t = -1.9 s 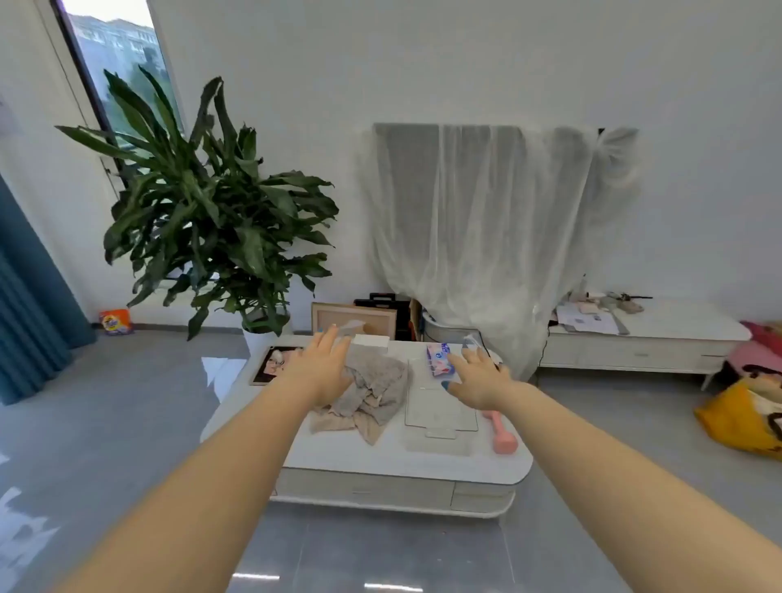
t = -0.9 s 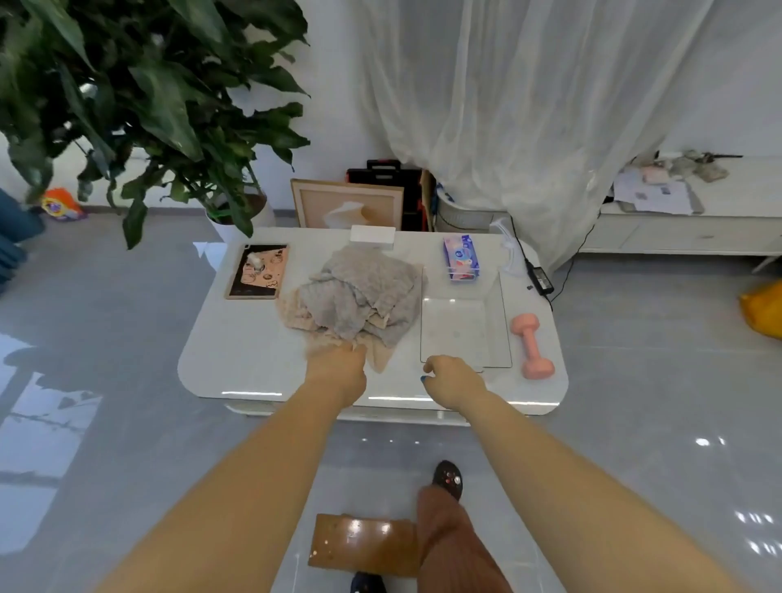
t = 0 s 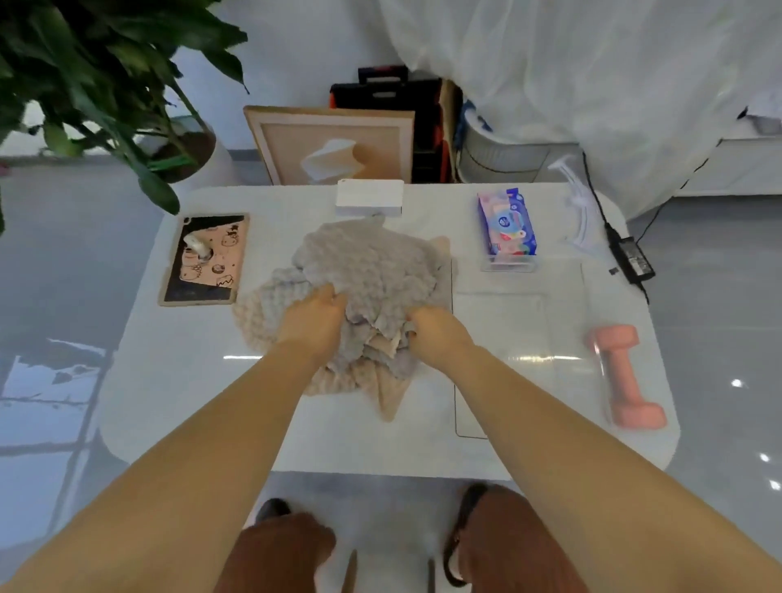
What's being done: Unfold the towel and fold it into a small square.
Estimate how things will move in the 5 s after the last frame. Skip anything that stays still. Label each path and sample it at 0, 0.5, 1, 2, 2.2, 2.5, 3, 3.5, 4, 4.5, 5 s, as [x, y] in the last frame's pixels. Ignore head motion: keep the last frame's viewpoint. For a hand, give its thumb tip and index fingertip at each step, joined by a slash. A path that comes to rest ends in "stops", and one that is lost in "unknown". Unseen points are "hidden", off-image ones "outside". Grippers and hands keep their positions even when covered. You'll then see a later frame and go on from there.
grey textured towel: [370, 275] [384, 258] [373, 242] [371, 296] [370, 308] [367, 334] [365, 346] [360, 370] [363, 354] [364, 360] [362, 362]
left hand: [321, 320]/[336, 297] [349, 306]/[354, 299] [343, 313]/[349, 295] [306, 390]/[312, 387] [314, 403]/[306, 406] [313, 427]/[304, 433] [314, 434]/[295, 444] [314, 443]/[301, 431] [296, 372]/[277, 366] [284, 399]/[280, 399] [280, 398]/[276, 407]
right hand: [414, 334]/[415, 335] [391, 321]/[387, 324] [379, 328]/[383, 317] [401, 408]/[395, 397] [396, 416]/[396, 419] [413, 438]/[408, 453] [413, 451]/[407, 453] [404, 409]/[401, 412] [397, 364]/[408, 365] [413, 386]/[415, 385] [411, 384]/[417, 385]

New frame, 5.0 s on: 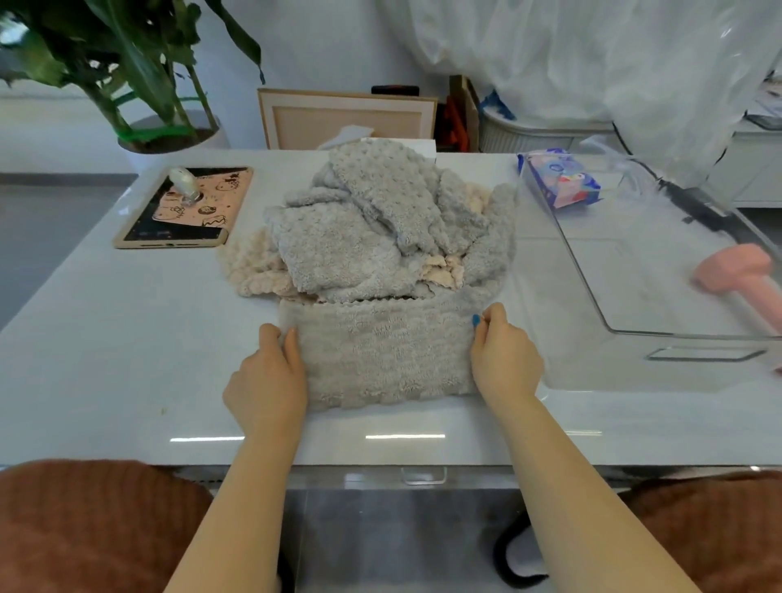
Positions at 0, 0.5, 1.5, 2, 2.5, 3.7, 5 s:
grey textured towel: [385, 351] [385, 350] [354, 442] [317, 436] [315, 424] [507, 320] [732, 159]
left hand: [286, 330]/[276, 352] [308, 337]/[278, 357] [283, 396]/[262, 377] [287, 387]/[295, 407] [301, 360]/[283, 340] [382, 260]/[351, 233] [510, 208]/[537, 208]
right hand: [488, 318]/[492, 325] [472, 322]/[487, 340] [426, 370]/[430, 366] [394, 363]/[391, 365] [381, 372]/[392, 337] [473, 301]/[497, 268] [574, 209]/[553, 186]

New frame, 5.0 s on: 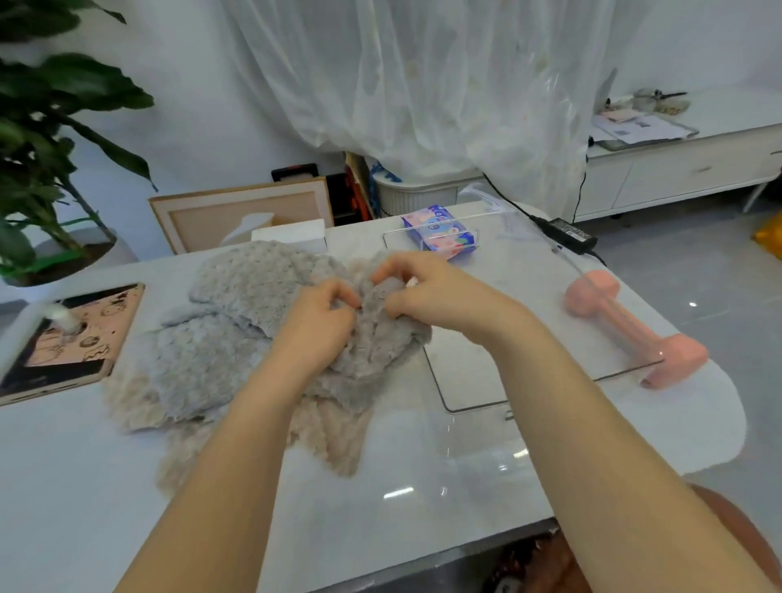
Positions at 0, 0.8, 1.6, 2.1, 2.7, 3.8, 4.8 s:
grey textured towel: [379, 320] [385, 414] [404, 412] [396, 415] [379, 436] stops
grey textured towel: [254, 281] [254, 281] [254, 281] [254, 281] [266, 286] [288, 508] [246, 501]
clear plastic storage box: [513, 312] [513, 312] [532, 293] stops
left hand: [342, 308]/[364, 304] [365, 427]/[375, 388] [378, 424]/[392, 380] [391, 430]/[372, 386] [263, 316]/[259, 308] [263, 464]/[242, 437] [146, 497]/[127, 493]
right hand: [387, 305]/[370, 284] [439, 422]/[415, 389] [465, 325]/[463, 313] [420, 437]/[414, 405] [353, 374]/[345, 358] [300, 385]/[306, 401] [335, 485]/[311, 490]

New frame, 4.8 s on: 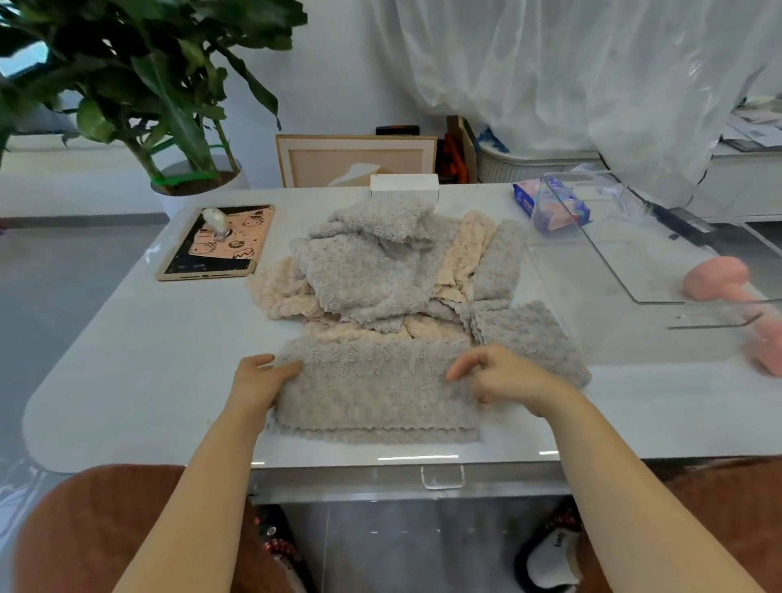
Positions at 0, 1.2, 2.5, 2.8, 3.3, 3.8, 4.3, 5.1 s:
grey textured towel: [376, 389] [375, 393] [349, 409] [355, 402] [515, 333] [524, 344] [538, 343] [534, 344]
grey textured towel: [385, 218] [385, 218] [385, 218] [385, 218] [385, 218] [385, 218] [385, 218] [376, 290]
left hand: [304, 365]/[282, 361] [325, 365]/[301, 369] [310, 380]/[302, 396] [327, 394]/[304, 418] [499, 327]/[472, 312] [503, 343]/[495, 315] [436, 279]/[429, 266] [380, 330]/[377, 321]
right hand: [469, 386]/[449, 384] [449, 384]/[459, 372] [360, 386]/[356, 352] [389, 372]/[397, 343] [561, 323]/[545, 292] [556, 357]/[545, 319] [514, 341]/[508, 332] [404, 328]/[439, 262]

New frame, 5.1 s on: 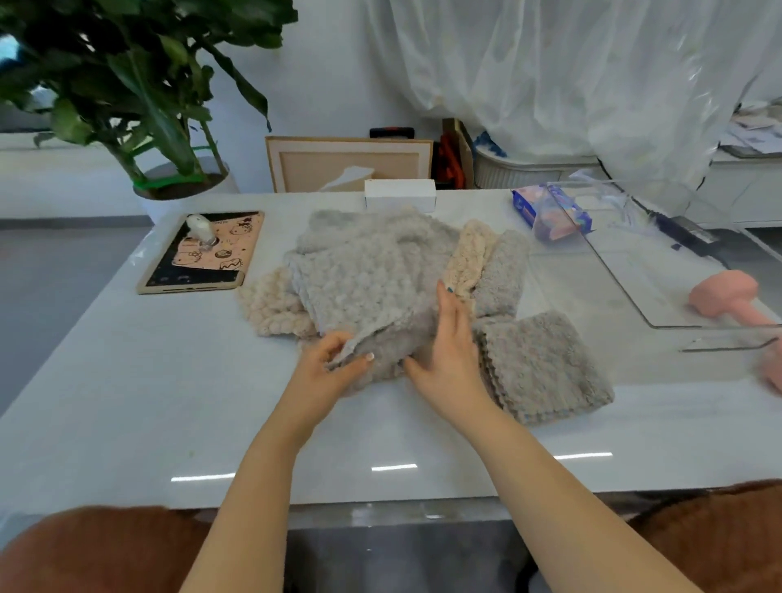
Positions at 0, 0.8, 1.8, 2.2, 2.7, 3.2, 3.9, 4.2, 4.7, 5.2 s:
grey textured towel: [370, 306] [365, 347] [352, 409] [350, 411] [347, 419] [338, 420] [350, 388] [340, 383] [344, 387] [366, 401]
left hand: [376, 356]/[372, 345] [340, 399]/[339, 418] [261, 414]/[229, 407] [256, 458]/[270, 461] [281, 406]/[273, 418] [263, 407]/[264, 397] [276, 434]/[284, 425] [257, 393]/[253, 370] [259, 387]/[211, 378] [264, 380]/[245, 389]
right hand: [402, 351]/[439, 281] [423, 406]/[433, 397] [442, 427]/[427, 429] [451, 418]/[432, 418] [413, 435]/[385, 407] [408, 411]/[416, 409] [432, 358]/[434, 345] [412, 337]/[421, 332] [408, 340]/[438, 339] [436, 342]/[453, 349]

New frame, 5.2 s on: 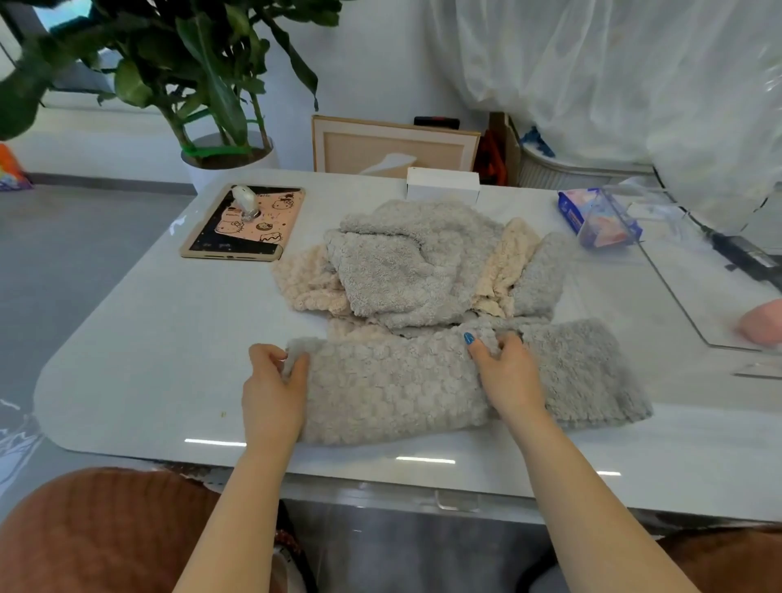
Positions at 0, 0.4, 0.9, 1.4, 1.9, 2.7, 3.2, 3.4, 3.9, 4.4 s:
grey textured towel: [391, 386] [402, 416] [392, 417] [388, 418] [434, 415] [499, 365] [558, 365] [559, 366] [575, 348] [574, 330]
left hand: [300, 352]/[281, 359] [371, 385]/[358, 362] [348, 403]/[324, 368] [324, 409]/[307, 403] [485, 433]/[474, 386] [473, 334]/[455, 315] [554, 355]/[512, 341] [548, 351]/[517, 344] [561, 343]/[555, 319] [549, 311]/[546, 304]
right hand: [473, 336]/[487, 345] [454, 393]/[467, 348] [436, 407]/[453, 364] [462, 410]/[478, 376] [501, 375]/[466, 389] [536, 337]/[551, 297] [606, 358]/[601, 328] [609, 360]/[608, 318] [617, 327]/[622, 311] [652, 333]/[683, 315]

